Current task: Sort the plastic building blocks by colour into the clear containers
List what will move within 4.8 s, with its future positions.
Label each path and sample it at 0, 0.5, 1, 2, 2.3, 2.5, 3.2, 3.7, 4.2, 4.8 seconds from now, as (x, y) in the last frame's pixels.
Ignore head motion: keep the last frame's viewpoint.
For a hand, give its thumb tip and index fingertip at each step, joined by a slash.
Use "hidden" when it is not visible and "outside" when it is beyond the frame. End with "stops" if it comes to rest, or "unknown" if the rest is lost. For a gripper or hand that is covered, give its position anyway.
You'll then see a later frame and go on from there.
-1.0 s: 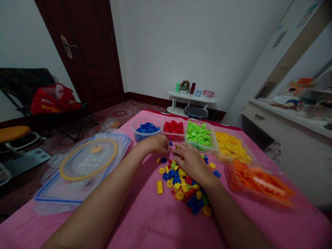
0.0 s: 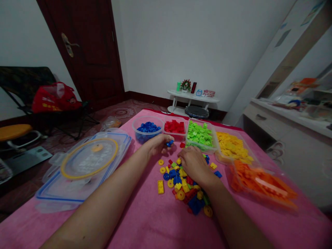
handful of blue blocks: (170, 143) (168, 149) (173, 152) hidden hidden hidden hidden hidden hidden hidden
handful of yellow blocks: hidden hidden hidden (163, 167) (163, 166) (163, 170) (160, 184) (169, 164) (195, 148) (233, 140)
left hand: (172, 142)/(173, 141) (176, 135)/(179, 145) (181, 135)/(186, 149) (172, 146)/(171, 146) (164, 174)/(165, 165) (163, 174)/(164, 168) (159, 186)/(162, 184) (171, 171)/(174, 169) (206, 150)/(211, 145) (177, 142)/(179, 145)
right hand: (183, 158)/(179, 159) (192, 161)/(188, 160) (188, 150)/(187, 148) (207, 144)/(204, 144) (207, 161)/(202, 158) (202, 160)/(199, 156) (182, 161)/(176, 157) (185, 156)/(180, 152) (200, 140)/(195, 141) (240, 125)/(229, 133)

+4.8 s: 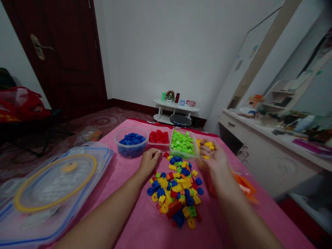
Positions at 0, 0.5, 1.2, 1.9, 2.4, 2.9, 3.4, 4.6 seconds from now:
handful of blue blocks: hidden hidden hidden hidden (160, 156) (160, 152) (167, 157) hidden
left hand: (161, 152)/(163, 155) (162, 154)/(165, 152) (164, 155)/(164, 160) (171, 166)/(170, 163) (159, 159)/(163, 156) (162, 148)/(164, 150) (168, 149)/(173, 153) (170, 171)/(174, 168)
right hand: (211, 134)/(204, 142) (199, 132)/(196, 137) (171, 167)/(169, 159) (177, 162)/(170, 157) (172, 164)/(167, 161) (175, 162)/(173, 158) (175, 151)/(173, 146) (181, 171)/(172, 166)

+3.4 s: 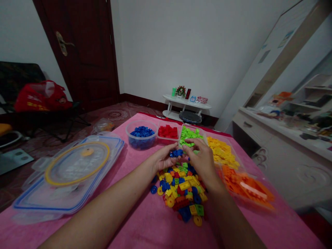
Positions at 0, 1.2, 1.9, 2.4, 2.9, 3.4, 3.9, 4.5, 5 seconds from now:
handful of green blocks: hidden (184, 167) (185, 169) (187, 166) (189, 158) (195, 160) hidden hidden hidden
left hand: (177, 144)/(183, 149) (178, 167)/(183, 165) (180, 169)/(181, 168) (179, 161)/(179, 161) (192, 153)/(194, 148) (167, 145)/(169, 150) stops
right hand: (185, 147)/(184, 142) (189, 168)/(180, 162) (188, 172)/(183, 167) (185, 167)/(185, 165) (189, 147)/(187, 150) (195, 149)/(190, 150) (201, 120)/(196, 125) (169, 160)/(167, 150) (178, 169)/(174, 167)

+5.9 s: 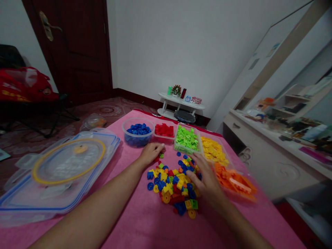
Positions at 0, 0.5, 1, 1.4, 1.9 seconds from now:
pile of mixed-colour blocks: (175, 185) (172, 184) (165, 184) stops
left hand: (164, 144)/(165, 151) (164, 144)/(166, 151) (162, 141)/(165, 147) (164, 144)/(165, 149) (167, 161)/(168, 157)
right hand: (190, 169)/(190, 155) (188, 159)/(185, 157) (165, 152)/(161, 153) (178, 159)/(173, 154) (174, 166)/(171, 158)

